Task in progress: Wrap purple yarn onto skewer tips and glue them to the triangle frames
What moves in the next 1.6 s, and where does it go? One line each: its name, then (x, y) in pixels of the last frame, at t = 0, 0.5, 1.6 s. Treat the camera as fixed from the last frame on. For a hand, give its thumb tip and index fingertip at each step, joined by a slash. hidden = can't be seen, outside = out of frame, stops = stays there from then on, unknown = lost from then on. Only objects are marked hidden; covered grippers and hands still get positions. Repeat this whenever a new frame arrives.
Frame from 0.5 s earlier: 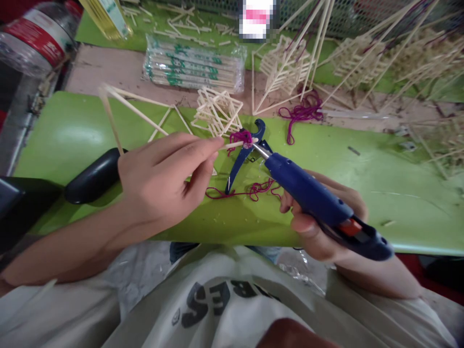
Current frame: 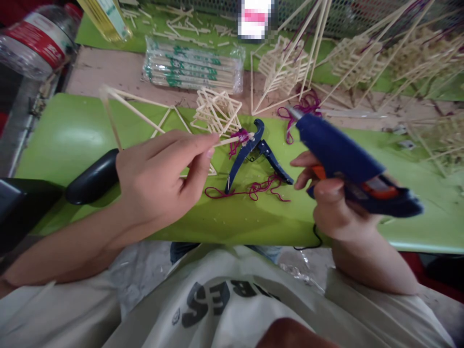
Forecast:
blue hot glue gun: (328, 156) (339, 125) (344, 181)
wooden skewer with purple yarn tip: (229, 141) (227, 138) (235, 150)
left hand: (210, 152)/(223, 140) (202, 154)/(217, 141) (199, 161)/(221, 150)

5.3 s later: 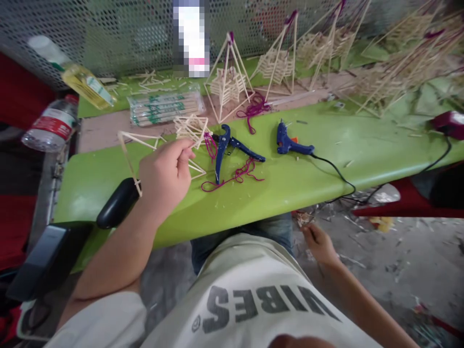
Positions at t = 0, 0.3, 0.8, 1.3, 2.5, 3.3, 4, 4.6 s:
left hand: (184, 150)/(193, 145) (186, 151)/(196, 146) (184, 152)/(192, 144) (185, 152)/(192, 145) (191, 155)/(196, 144) (195, 157)/(202, 150) (184, 153)/(193, 146) (193, 155)/(198, 152)

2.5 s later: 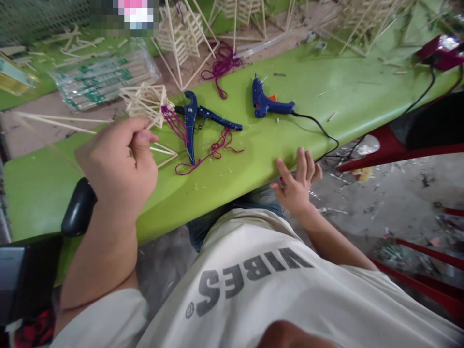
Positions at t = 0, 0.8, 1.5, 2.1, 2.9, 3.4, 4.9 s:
wooden skewer with purple yarn tip: (156, 118) (157, 120) (145, 116) (155, 119) (151, 117) (149, 117) (155, 122)
left hand: (143, 135)/(149, 121) (147, 136)/(156, 125) (129, 133)/(141, 122) (143, 133)/(153, 129) (139, 134)/(147, 127) (138, 135)/(146, 126) (141, 133)/(149, 137)
right hand: (267, 186)/(274, 163) (253, 133)/(248, 121) (175, 113)/(187, 148) (177, 137)/(193, 163) (177, 133)/(203, 156) (182, 110)/(216, 140) (191, 84)/(212, 126)

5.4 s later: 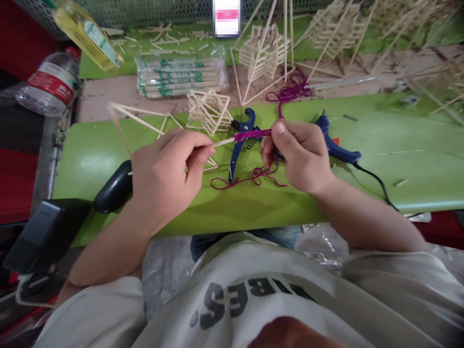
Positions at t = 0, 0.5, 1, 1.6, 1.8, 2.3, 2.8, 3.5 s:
wooden skewer with purple yarn tip: (226, 142) (231, 154) (229, 149) (230, 150) (230, 150) (222, 142) (194, 118) (179, 110)
loose purple yarn strand: (257, 174) (257, 174) (257, 174) (257, 174) (257, 174) (257, 174) (244, 178) (274, 162)
left hand: (207, 148)/(211, 148) (210, 154)/(215, 159) (209, 150)/(213, 158) (213, 151)/(215, 160) (214, 152)/(216, 162) (203, 144)/(208, 153) (176, 127)/(186, 137) (161, 122)/(174, 133)
right hand: (276, 121)/(270, 156) (267, 124)/(273, 154) (265, 138)/(250, 134) (254, 155)/(255, 166) (251, 161)/(251, 168) (260, 137)/(250, 139) (247, 177)/(248, 172) (270, 141)/(297, 154)

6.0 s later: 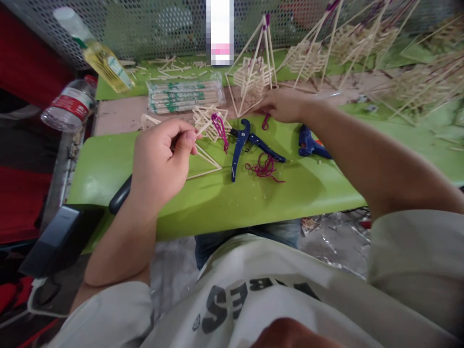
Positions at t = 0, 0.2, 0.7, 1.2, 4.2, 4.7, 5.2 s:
wooden skewer with purple yarn tip: (205, 127) (205, 126) (204, 127) (205, 127) hidden hidden (211, 136)
tangled bundle of purple yarn: (266, 113) (265, 111) (265, 107) (276, 104) (280, 103) stops

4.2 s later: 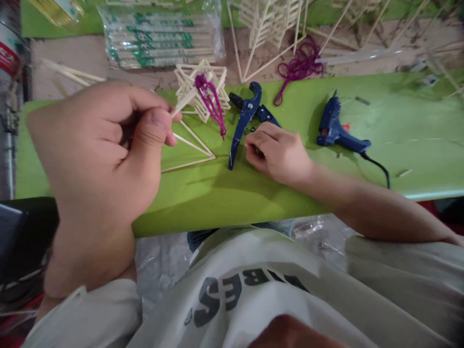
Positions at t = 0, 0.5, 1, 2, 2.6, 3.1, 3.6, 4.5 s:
wooden skewer with purple yarn tip: hidden hidden (197, 113) (225, 132) (224, 132) (225, 133) (225, 132) (209, 114)
right hand: (250, 144)/(245, 144) (246, 153)/(240, 158) (247, 156)/(243, 160) (246, 162)/(240, 167) (248, 155)/(244, 160) (248, 154)/(244, 161) (245, 159)/(241, 165) (260, 158)/(270, 140)

